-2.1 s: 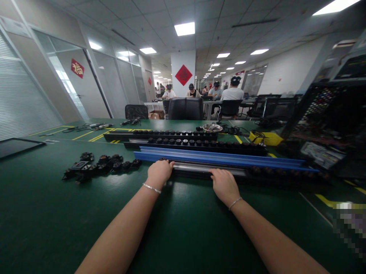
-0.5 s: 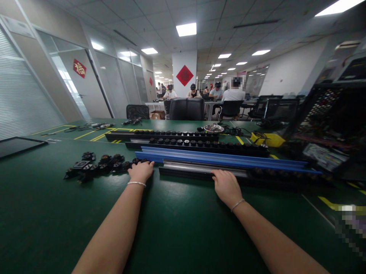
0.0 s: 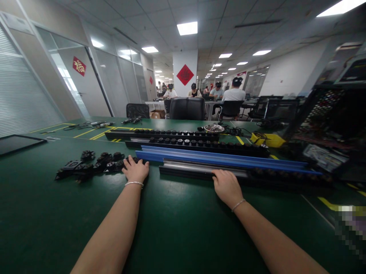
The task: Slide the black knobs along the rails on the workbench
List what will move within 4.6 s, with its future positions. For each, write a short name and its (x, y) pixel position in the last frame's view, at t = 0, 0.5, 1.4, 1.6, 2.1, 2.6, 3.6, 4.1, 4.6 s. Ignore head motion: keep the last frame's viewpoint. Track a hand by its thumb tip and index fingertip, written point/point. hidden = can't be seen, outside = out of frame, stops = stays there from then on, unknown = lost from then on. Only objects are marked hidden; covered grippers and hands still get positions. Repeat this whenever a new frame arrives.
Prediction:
black knob: (252, 174) (251, 172) (249, 169) (248, 168) (246, 169) (245, 169) (239, 170) (238, 169) (236, 171)
left hand: (147, 161)/(142, 161) (167, 157)/(166, 151) (193, 174)/(191, 167) (193, 175)/(190, 167) (194, 176)/(189, 168) (196, 174)/(189, 169) (194, 175)/(191, 165) stops
right hand: (214, 177)/(211, 174) (239, 169)/(240, 162) (247, 169)/(248, 166) (245, 169)/(246, 165) (244, 169)/(245, 165) (243, 169)/(244, 165) (234, 169)/(240, 165) (232, 169)/(239, 166) (230, 170)/(234, 168)

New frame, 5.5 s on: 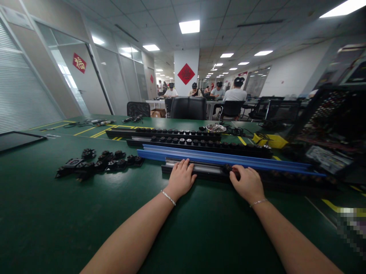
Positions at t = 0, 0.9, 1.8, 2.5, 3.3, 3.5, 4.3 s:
black knob: (228, 168) (221, 168) (217, 167) (212, 167) (210, 166) stops
right hand: (232, 172)/(232, 169) (228, 175)/(225, 171) (225, 176)/(221, 170) (222, 179)/(217, 170) (220, 181)/(214, 169) stops

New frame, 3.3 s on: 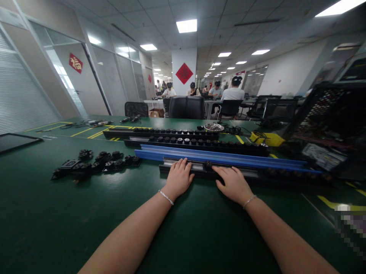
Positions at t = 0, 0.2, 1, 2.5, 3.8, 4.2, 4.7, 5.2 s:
black knob: (208, 165) (207, 165) (206, 165) (197, 163) (191, 163) (189, 162) (186, 162) (183, 162)
left hand: (193, 174)/(192, 164) (193, 174)/(192, 163) (193, 175)/(192, 162) (196, 179)/(204, 164) (195, 176)/(197, 165) (199, 176)/(195, 163) (196, 172)/(191, 162) (194, 171)/(189, 161)
right hand: (218, 179)/(212, 168) (218, 179)/(212, 168) (216, 180)/(210, 168) (209, 182)/(202, 170) (212, 180)/(205, 170) (212, 179)/(206, 170) (214, 178)/(205, 170) (215, 176)/(208, 171)

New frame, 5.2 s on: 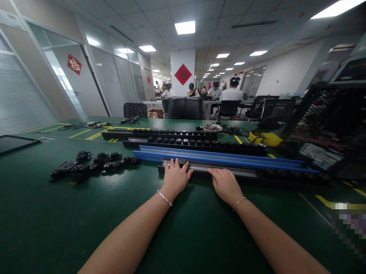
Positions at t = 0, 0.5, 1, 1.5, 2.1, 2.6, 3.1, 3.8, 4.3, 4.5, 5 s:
black knob: (182, 162) (178, 162) (174, 161) (170, 160) (166, 160) (163, 159) (159, 158) (147, 161) (145, 161) (144, 161) (141, 162)
left hand: (193, 171)/(188, 162) (187, 168)/(183, 161) (183, 166)/(180, 161) (178, 164)/(176, 161) (172, 162)/(171, 163) (169, 161)/(168, 164) (164, 160)/(163, 164) (153, 160)/(151, 166) (150, 160)/(148, 162) (154, 157)/(152, 155) (177, 167)/(179, 160)
right hand: (214, 177)/(206, 171) (214, 177)/(208, 171) (214, 176)/(209, 171) (214, 176)/(210, 171) (214, 176)/(210, 172) (214, 176)/(211, 172) (214, 176)/(210, 172) (215, 176)/(212, 172) (238, 168)/(240, 162) (248, 170)/(257, 161) (248, 170)/(254, 163)

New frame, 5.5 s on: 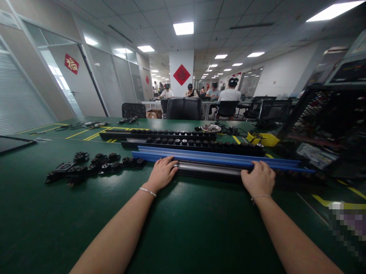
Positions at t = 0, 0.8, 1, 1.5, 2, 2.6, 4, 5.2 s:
black knob: hidden (252, 169) (252, 169) (251, 168) (250, 169) (248, 169) (240, 169) (228, 167)
right hand: (247, 170)/(252, 162) (248, 170)/(254, 163) (248, 170)/(251, 164) (247, 170)/(250, 164) (244, 168)/(253, 169) (241, 169)/(251, 171) (233, 167)/(242, 170) (225, 169)/(231, 170)

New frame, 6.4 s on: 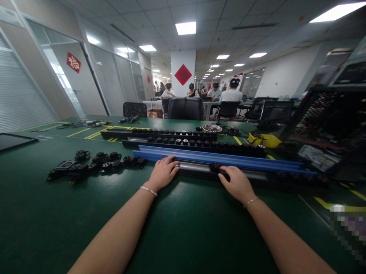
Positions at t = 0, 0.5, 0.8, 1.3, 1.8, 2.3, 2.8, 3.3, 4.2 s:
black knob: (216, 167) (211, 167) (208, 166) (204, 166) (202, 165) (199, 165) (196, 164) (192, 163) (185, 162)
right hand: (220, 174)/(220, 169) (216, 176)/(215, 169) (214, 178)/(212, 169) (210, 180)/(208, 169) (207, 181)/(206, 169) (207, 182)/(203, 169) stops

